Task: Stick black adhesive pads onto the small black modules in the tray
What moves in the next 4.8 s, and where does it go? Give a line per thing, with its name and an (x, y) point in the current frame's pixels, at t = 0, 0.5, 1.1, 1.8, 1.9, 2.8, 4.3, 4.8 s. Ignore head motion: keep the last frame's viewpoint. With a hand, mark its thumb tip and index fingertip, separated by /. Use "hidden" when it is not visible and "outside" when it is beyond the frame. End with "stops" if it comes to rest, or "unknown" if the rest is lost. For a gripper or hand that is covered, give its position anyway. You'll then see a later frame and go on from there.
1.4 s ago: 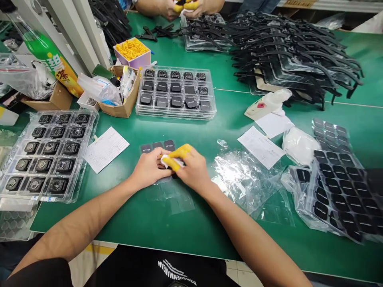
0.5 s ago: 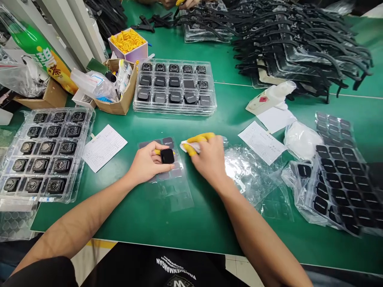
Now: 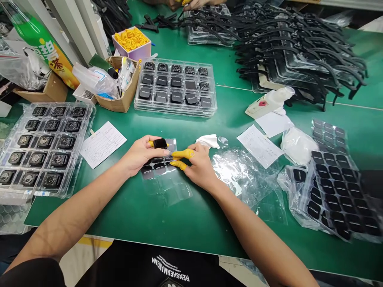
small black square module: (160, 144) (168, 153) (170, 159) (170, 158) (170, 157) (193, 79) (189, 83) (189, 83)
small black square module: (204, 86) (204, 86) (204, 86) (204, 86) (204, 86) (204, 86) (172, 156) (161, 143)
small white wiping cloth: (208, 141) (208, 141) (208, 141) (208, 141) (208, 141) (208, 141) (208, 141) (196, 142)
clear backing sheet with black pads: (165, 171) (161, 180) (160, 176) stops
black adhesive pad: hidden (179, 165) (170, 157) (170, 157) (170, 156) (193, 78) (189, 82) (189, 82)
left hand: (170, 152)/(163, 142) (175, 165)/(171, 146) (173, 169)/(175, 152) (173, 168)/(173, 151) (173, 168)/(172, 151) (193, 89)/(187, 72) (176, 152)/(179, 143) (173, 152)/(168, 140)
right hand: (172, 160)/(172, 155) (186, 160)/(188, 159) (171, 153)/(176, 152) (178, 155)/(185, 144) (172, 168)/(177, 149) (167, 170)/(165, 156) (228, 155)/(218, 157) (200, 146)/(197, 145)

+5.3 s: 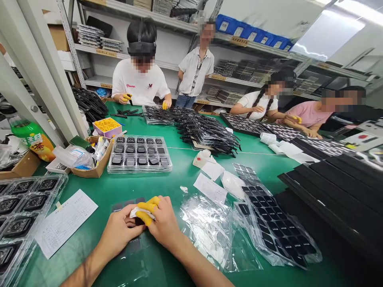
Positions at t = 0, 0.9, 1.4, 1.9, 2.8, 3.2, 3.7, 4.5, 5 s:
small black square module: (138, 219) (135, 219) (137, 218) (131, 206) (141, 215) (144, 219) (145, 220) (145, 219) (142, 217)
small white wiping cloth: (139, 212) (138, 218) (144, 212) (169, 187) stops
clear backing sheet with black pads: (132, 247) (132, 247) (132, 247) (133, 244) (129, 254) stops
left hand: (146, 229)/(149, 209) (146, 229)/(146, 208) (148, 228)/(145, 207) (140, 214)/(137, 200) (149, 229)/(145, 206) (150, 232)/(148, 210) (150, 232)/(148, 211) (150, 232)/(148, 211) (148, 230)/(144, 210)
right hand: (144, 218)/(137, 214) (142, 216)/(141, 214) (146, 206)/(147, 207) (138, 233)/(135, 225) (150, 217)/(154, 213) (145, 217)/(150, 213) (145, 215)/(150, 212) (145, 214)/(149, 212) (149, 225)/(147, 205)

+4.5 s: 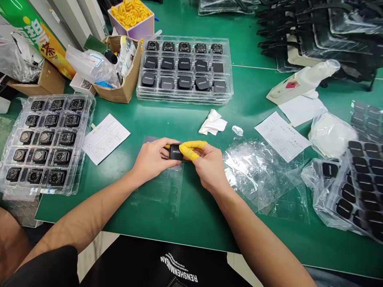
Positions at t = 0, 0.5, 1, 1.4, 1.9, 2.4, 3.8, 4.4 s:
small black square module: (176, 152) (173, 150) (200, 81) (218, 63) stops
small black square module: (217, 49) (217, 49) (217, 49) (217, 49) (213, 59) (185, 177) (171, 151) (166, 151)
small white wiping cloth: (212, 123) (212, 123) (212, 123) (212, 123) (212, 123) (212, 123) (180, 157) (174, 151)
black adhesive pad: (177, 151) (173, 149) (200, 80) (218, 62) stops
left hand: (182, 164)/(181, 145) (180, 162)/(176, 143) (212, 95)/(206, 73) (226, 44)/(221, 32) (232, 48)/(224, 59) (211, 197)/(197, 184) (175, 163)/(174, 146) (175, 162)/(172, 145)
right hand: (179, 147)/(183, 146) (181, 158)/(180, 139) (169, 168)/(167, 153) (173, 164)/(170, 151) (227, 145)/(248, 126) (203, 181)/(198, 188) (173, 147)/(176, 149) (177, 139)/(180, 144)

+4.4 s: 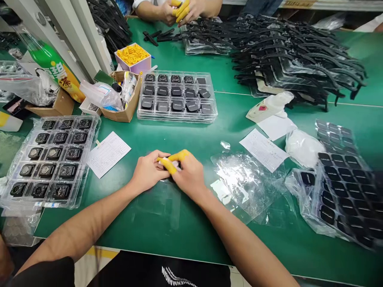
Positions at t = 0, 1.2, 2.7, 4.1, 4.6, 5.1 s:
small black square module: (165, 164) (170, 160) (174, 168) (206, 73) (203, 79) (203, 79)
small black square module: (189, 79) (189, 79) (189, 79) hidden (190, 71) (211, 74)
small white wiping cloth: (172, 164) (209, 149) stops
clear backing sheet with black pads: (158, 194) (169, 192) (181, 179) stops
black adhesive pad: hidden (183, 199) (175, 167) (206, 72) (203, 79) (203, 79)
left hand: (174, 175)/(170, 159) (178, 174)/(171, 155) (179, 176)/(177, 160) (211, 82)/(208, 67) (187, 80)/(188, 72) (206, 75)/(204, 81)
right hand: (174, 154)/(177, 158) (184, 191)/(182, 190) (176, 161)/(178, 161) unknown

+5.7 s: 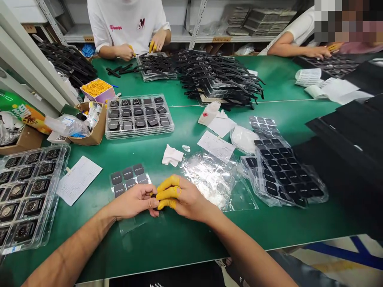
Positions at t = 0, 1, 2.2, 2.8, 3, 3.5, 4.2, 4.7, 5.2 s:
small black square module: (154, 197) (140, 176) (134, 181) (128, 165) (124, 156) (129, 162) (143, 177) (147, 183) (148, 182)
small white wiping cloth: (172, 155) (154, 173) (147, 179) (168, 156) stops
clear backing sheet with black pads: (132, 195) (132, 195) (132, 195) (131, 205) (132, 203) (131, 196) (124, 198) stops
left hand: (165, 203)/(162, 203) (148, 187)/(143, 169) (147, 189)/(145, 173) (135, 170)/(130, 161) (132, 164)/(126, 155) (138, 169)/(133, 159) (149, 187)/(147, 170) (155, 193)/(155, 178) (155, 194)/(155, 178)
right hand: (163, 199)/(157, 203) (150, 173)/(153, 170) (142, 176)/(143, 176) (141, 199)/(135, 192) (139, 187)/(136, 174) (138, 179)/(141, 174) (155, 180)/(160, 176) (147, 178)/(154, 177) (148, 179)/(154, 177)

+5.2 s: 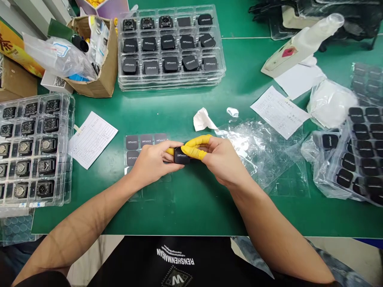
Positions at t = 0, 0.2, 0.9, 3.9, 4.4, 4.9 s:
small black square module: (181, 155) (181, 156) (177, 152) (176, 18) stops
small black square module: (166, 22) (166, 22) (166, 22) (171, 141) (163, 135) (163, 144)
small white wiping cloth: (203, 120) (203, 120) (203, 120) (203, 120) (202, 125) (170, 142)
black adhesive pad: (182, 155) (182, 155) (177, 151) (176, 18) stops
left hand: (184, 168)/(183, 148) (184, 168)/(182, 147) (187, 170)/(177, 145) (184, 148)/(168, 140) (175, 151)/(162, 128) (178, 159)/(171, 138)
right hand: (181, 151)/(186, 147) (180, 150)/(185, 147) (190, 153)/(191, 134) (248, 140)/(247, 132) (201, 133)/(206, 133) (175, 142)/(174, 140)

